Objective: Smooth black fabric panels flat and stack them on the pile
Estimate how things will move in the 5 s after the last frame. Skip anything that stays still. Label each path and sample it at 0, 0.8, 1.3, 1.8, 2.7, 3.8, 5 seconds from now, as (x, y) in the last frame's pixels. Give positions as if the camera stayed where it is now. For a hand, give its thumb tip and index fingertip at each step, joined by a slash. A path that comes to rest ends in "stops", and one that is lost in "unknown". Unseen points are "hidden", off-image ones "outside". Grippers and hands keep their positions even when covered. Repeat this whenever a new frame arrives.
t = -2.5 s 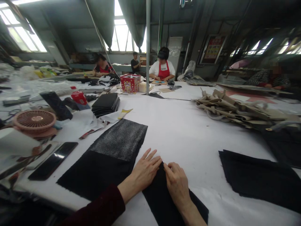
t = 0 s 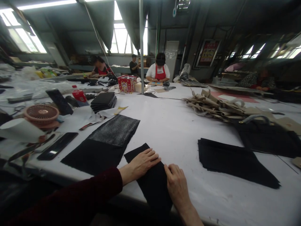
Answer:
left hand: (154, 164)/(162, 160) (157, 170)/(168, 167) (161, 174)/(170, 170) (163, 175)/(173, 170) (163, 178)/(174, 174) (163, 178)/(176, 176) (157, 173)/(166, 167)
right hand: (170, 172)/(164, 166) (176, 179)/(169, 172) (179, 181)/(171, 175) (181, 184)/(173, 178) (183, 186)/(176, 177) (185, 191)/(177, 184) (177, 185)/(173, 175)

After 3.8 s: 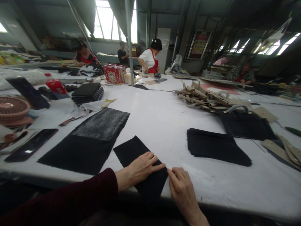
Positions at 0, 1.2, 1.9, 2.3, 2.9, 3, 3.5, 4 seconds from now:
black fabric panel: (144, 169) (143, 166) (143, 163) (188, 156) (222, 146) (220, 145) (214, 141) (190, 133)
left hand: (153, 168)/(166, 165) (148, 163)/(156, 157) (142, 147)/(140, 148) (169, 145)/(168, 148) (202, 133)/(203, 133) (201, 132)/(204, 131) (193, 134)/(193, 130) (100, 148)/(101, 148)
right hand: (174, 177)/(167, 172) (166, 173)/(162, 164) (163, 165)/(161, 153) (198, 164)/(192, 160) (224, 133)/(218, 132) (219, 133)/(214, 131) (221, 136)/(213, 134) unknown

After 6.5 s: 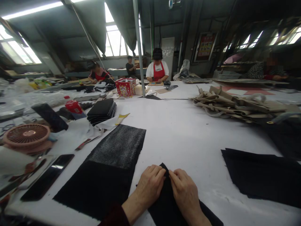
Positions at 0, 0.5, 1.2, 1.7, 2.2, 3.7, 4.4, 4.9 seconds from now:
black fabric panel: (168, 204) (166, 193) (164, 191) (164, 191) (164, 190) outside outside outside
left hand: (162, 178)/(167, 174) (161, 175)/(168, 166) (162, 175)/(167, 166) (162, 176)/(167, 165) (161, 174)/(164, 164) (165, 189)/(175, 177) (172, 195)/(183, 186) (177, 200)/(189, 193)
right hand: (174, 176)/(168, 172) (173, 179)/(167, 172) (173, 179)/(166, 172) (172, 179)/(166, 172) (172, 179)/(167, 173) (189, 197)/(181, 189) (199, 208)/(189, 198) (207, 216)/(196, 204)

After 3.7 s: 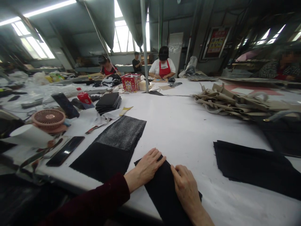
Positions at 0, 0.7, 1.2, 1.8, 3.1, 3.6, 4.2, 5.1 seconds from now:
left hand: (157, 167)/(167, 158) (162, 171)/(173, 165) (166, 175)/(177, 170) (171, 180)/(182, 175) (182, 193)/(195, 188) (181, 195)/(198, 193) (178, 192)/(197, 192) (179, 193)/(196, 191)
right hand: (177, 173)/(171, 167) (183, 181)/(177, 174) (189, 187)/(181, 179) (194, 193)/(186, 183) (206, 206)/(197, 193) (207, 211)/(200, 197) (215, 211)/(202, 190) (209, 211)/(199, 191)

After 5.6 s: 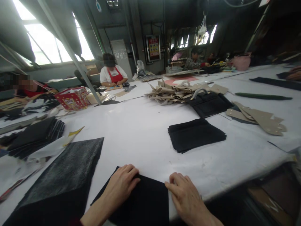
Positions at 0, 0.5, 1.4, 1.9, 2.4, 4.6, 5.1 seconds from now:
black fabric panel: (139, 200) (166, 176) (195, 138) (192, 135) stops
black fabric panel: (47, 215) (47, 215) (47, 215) (47, 215) outside (97, 221) (127, 213)
left hand: (136, 178)/(139, 177) (157, 171)/(160, 168) (180, 127)/(181, 123) (162, 138)/(160, 135) (67, 204)/(69, 205) (128, 202)/(132, 194) (119, 210)/(124, 194)
right hand: (175, 188)/(165, 188) (184, 174)/(176, 166) (191, 123)/(188, 119) unknown

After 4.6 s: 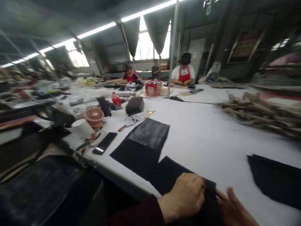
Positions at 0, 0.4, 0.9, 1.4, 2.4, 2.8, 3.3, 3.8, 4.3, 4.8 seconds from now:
black fabric panel: (176, 183) (202, 199) (228, 180) (220, 193) (197, 175) (196, 174) (196, 174) (197, 176) (203, 186) (206, 193)
left hand: (206, 194)/(210, 191) (189, 191)/(196, 184) unknown
right hand: (227, 188)/(206, 189) (230, 206)/(221, 202) (221, 187)/(218, 180) (205, 173)/(202, 173) (202, 171)/(197, 163) (201, 171)/(196, 163) (201, 171)/(196, 163) (202, 171)/(196, 163) (206, 172)/(199, 166) (210, 176)/(202, 169)

